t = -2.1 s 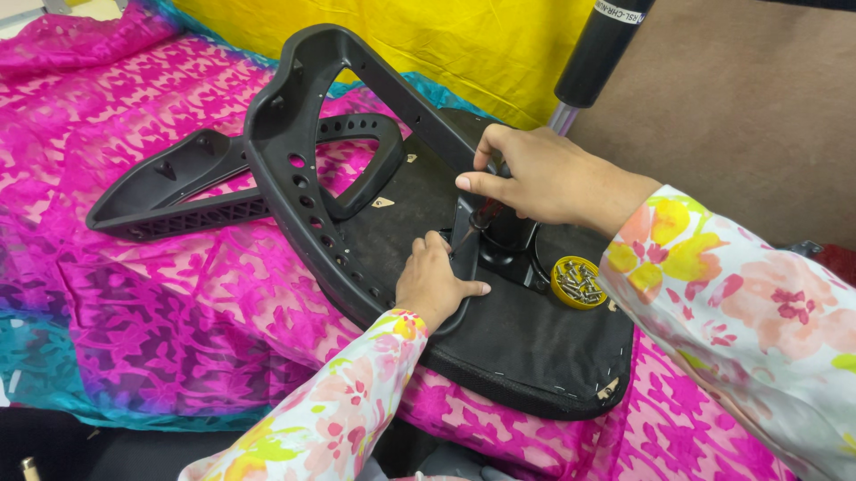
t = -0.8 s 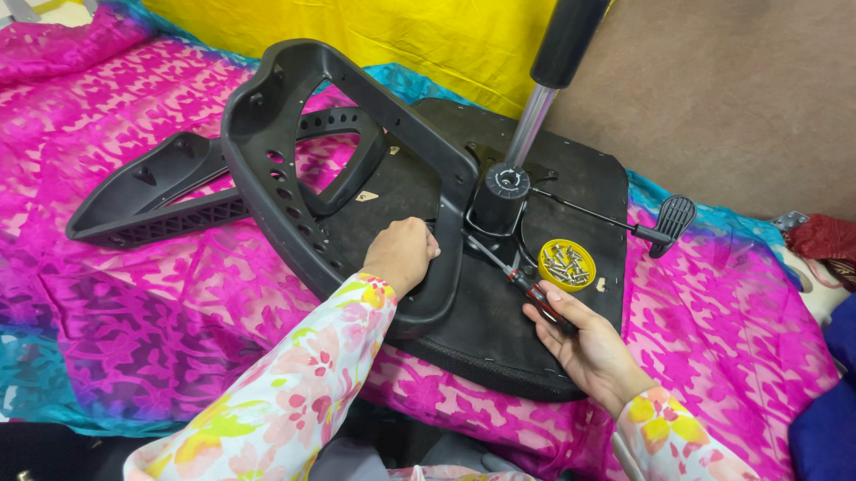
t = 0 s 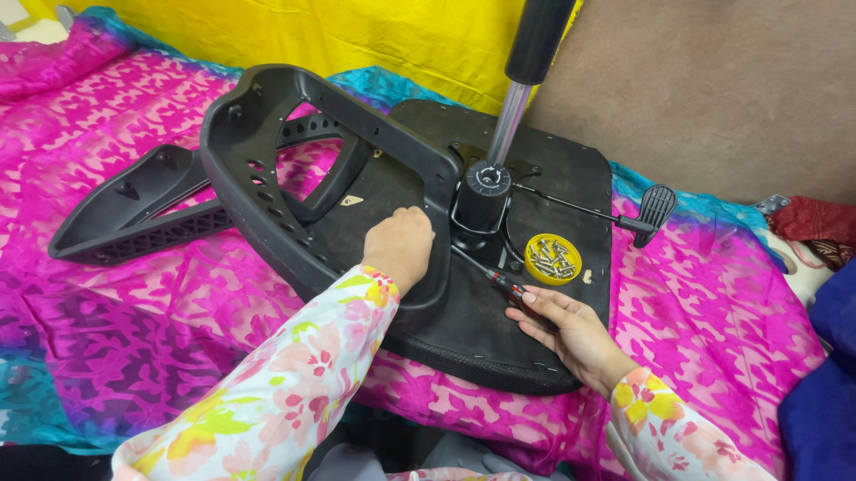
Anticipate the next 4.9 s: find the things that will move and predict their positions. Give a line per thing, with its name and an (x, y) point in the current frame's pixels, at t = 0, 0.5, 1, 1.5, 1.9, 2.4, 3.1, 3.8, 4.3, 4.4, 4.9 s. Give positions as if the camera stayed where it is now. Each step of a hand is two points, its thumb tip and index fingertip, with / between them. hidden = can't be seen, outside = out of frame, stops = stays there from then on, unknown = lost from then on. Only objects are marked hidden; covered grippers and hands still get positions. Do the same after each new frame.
black and red screwdriver: (506, 285) (519, 304) (522, 306) (520, 274) (503, 194) (434, 214) (434, 212) (418, 214) (428, 214) (431, 217) (415, 216)
left hand: (431, 239)/(417, 229) (558, 251)/(544, 252) (556, 254)/(544, 252) (447, 261)/(441, 238) (344, 270)/(292, 267) (368, 275)/(338, 273) (376, 278)/(338, 278) stops
right hand: (534, 297)/(520, 293) (532, 298)/(518, 295) (537, 299)/(522, 296) (542, 291)/(547, 274) (507, 182)/(532, 146) (423, 214)/(440, 178) (421, 217)/(436, 181) (400, 204)/(423, 197) (423, 209)/(435, 181) (420, 196)/(445, 176) (405, 222)/(413, 194)

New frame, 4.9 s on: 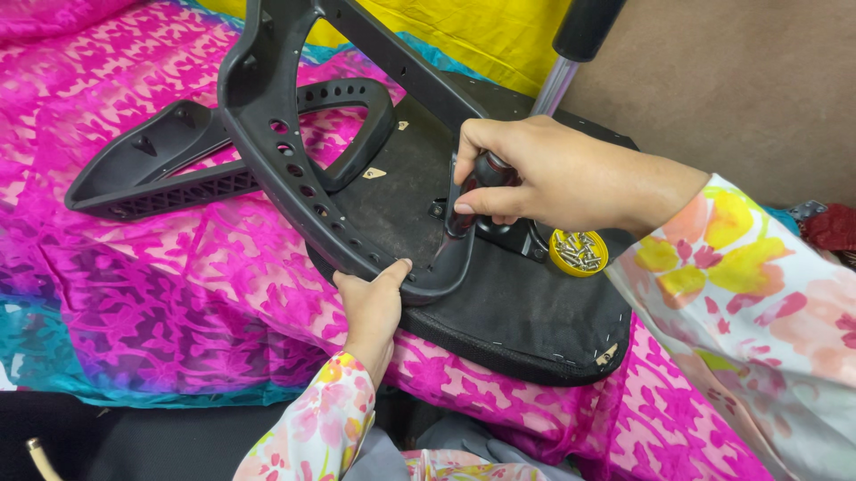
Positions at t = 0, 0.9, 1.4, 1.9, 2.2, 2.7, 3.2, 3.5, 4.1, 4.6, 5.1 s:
black and red screwdriver: (469, 204) (465, 208) (459, 211) (470, 213) (465, 210) (460, 205) (460, 212) (457, 215) (454, 210) stops
left hand: (406, 261)/(361, 258) (405, 262)/(362, 261) (406, 262)/(361, 261) (405, 260)/(360, 261) (405, 261)/(361, 260) (405, 260)/(361, 261) (405, 261)/(360, 263) (403, 261)/(359, 263) (402, 260)/(358, 260) (402, 256)/(336, 260) (419, 267)/(331, 236)
right hand: (459, 210)/(468, 182) (462, 217)/(461, 200) (474, 222)/(457, 211) (466, 235)/(466, 195) (462, 219)/(458, 199) (459, 225)/(451, 210) (472, 237)/(440, 229) (439, 196)/(457, 180) (450, 209)/(447, 199) (461, 227)/(442, 222) (456, 229)/(444, 225)

